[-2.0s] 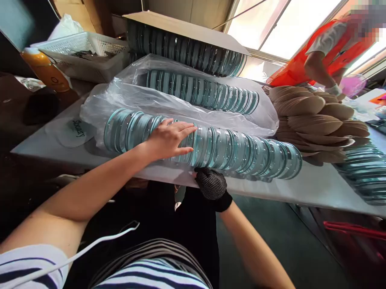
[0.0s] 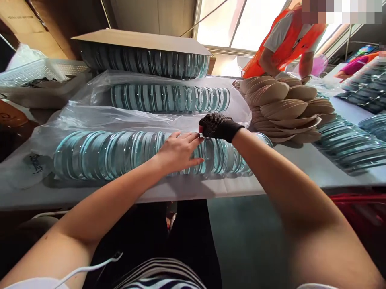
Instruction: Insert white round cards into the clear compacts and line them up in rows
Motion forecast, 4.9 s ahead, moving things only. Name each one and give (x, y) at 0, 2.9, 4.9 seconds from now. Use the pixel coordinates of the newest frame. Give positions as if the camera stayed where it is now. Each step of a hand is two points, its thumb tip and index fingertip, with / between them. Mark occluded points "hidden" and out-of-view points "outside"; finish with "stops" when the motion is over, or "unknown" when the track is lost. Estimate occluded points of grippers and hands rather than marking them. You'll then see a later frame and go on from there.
left hand: (201, 160)/(204, 140) (223, 170)/(230, 149) (207, 143)/(206, 125)
right hand: (204, 134)/(200, 134) (221, 180)/(218, 176) (282, 151)/(274, 146)

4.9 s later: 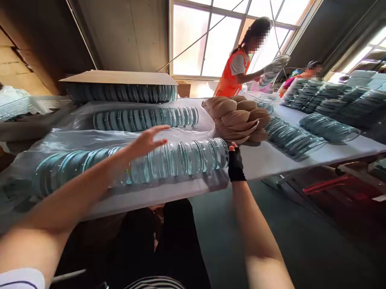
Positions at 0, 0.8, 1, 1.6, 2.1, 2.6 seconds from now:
left hand: (172, 146)/(173, 134) (195, 159)/(190, 143) (195, 160)/(189, 145) (195, 160)/(190, 145) (204, 160)/(201, 141) (206, 164)/(204, 144)
right hand: (232, 147)/(230, 145) (191, 143)/(186, 141) (190, 144)/(187, 143) (201, 169)/(199, 171) (211, 148)/(208, 143) (207, 143)/(204, 144)

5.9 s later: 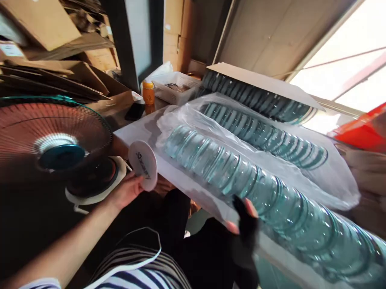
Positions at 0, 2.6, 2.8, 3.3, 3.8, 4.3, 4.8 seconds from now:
stack of white round cards: (143, 165) (221, 222) (227, 208) (231, 226) (228, 249) (235, 207) (247, 221)
left hand: (145, 177)/(145, 171) (226, 204)/(220, 199) (223, 202)/(212, 202) (224, 218)/(230, 218) (237, 242)/(250, 235) (231, 208)/(230, 204) (240, 222)/(231, 221)
right hand: (210, 215)/(225, 192) (247, 247)/(233, 225) (241, 228)/(232, 211) (260, 243)/(237, 217) (258, 253)/(236, 223) (244, 242)/(265, 232) (263, 255)/(289, 247)

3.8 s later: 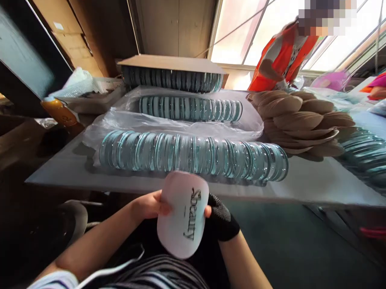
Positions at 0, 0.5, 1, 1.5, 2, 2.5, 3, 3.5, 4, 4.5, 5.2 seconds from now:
stack of white round cards: (183, 214) (187, 177) (198, 182) (203, 186) (293, 119) (284, 133) (282, 135) (289, 135) (269, 144) (260, 131) (262, 133)
white round card: hidden hidden hidden hidden (320, 184) (281, 173) hidden hidden hidden hidden hidden
white round card: hidden hidden hidden hidden hidden hidden hidden hidden (290, 144) (273, 181) hidden
left hand: (178, 205)/(198, 192) (182, 180)/(186, 177) (193, 186)/(191, 189) (198, 192)/(198, 185) (286, 124)/(287, 118) (278, 134)/(281, 131) (278, 135)/(279, 134) (285, 137)/(287, 132) (272, 150)/(270, 148) (256, 132)/(258, 126) (259, 134)/(258, 130)
right hand: (204, 200)/(190, 189) (202, 199)/(211, 181) (215, 199)/(224, 182) (225, 192)/(222, 188) (346, 194)/(341, 200) (288, 169)/(290, 169) (278, 166)/(274, 169) (301, 163)/(290, 163) (318, 166)/(315, 160) (287, 182)/(287, 182) (259, 168)/(255, 171)

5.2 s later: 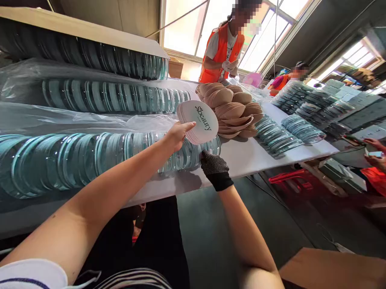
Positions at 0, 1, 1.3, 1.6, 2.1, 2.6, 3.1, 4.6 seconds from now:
stack of white round cards: (198, 121) (180, 119) (183, 115) (182, 116) (179, 117) (178, 120) (161, 115) hidden
white round card: hidden (231, 138) (202, 173) (182, 154) hidden hidden hidden hidden
left hand: (196, 122)/(196, 118) (180, 124)/(180, 119) (180, 116)/(180, 112) (179, 119)/(180, 114) (176, 118)/(176, 115) (176, 124)/(178, 121) (162, 122)/(165, 119) unknown
right hand: (202, 155)/(199, 157) (246, 154)/(254, 143) (219, 179)/(216, 166) (193, 157)/(194, 147) (185, 156)/(183, 158) (204, 135)/(211, 124) (210, 149)/(217, 146) (164, 154)/(164, 155)

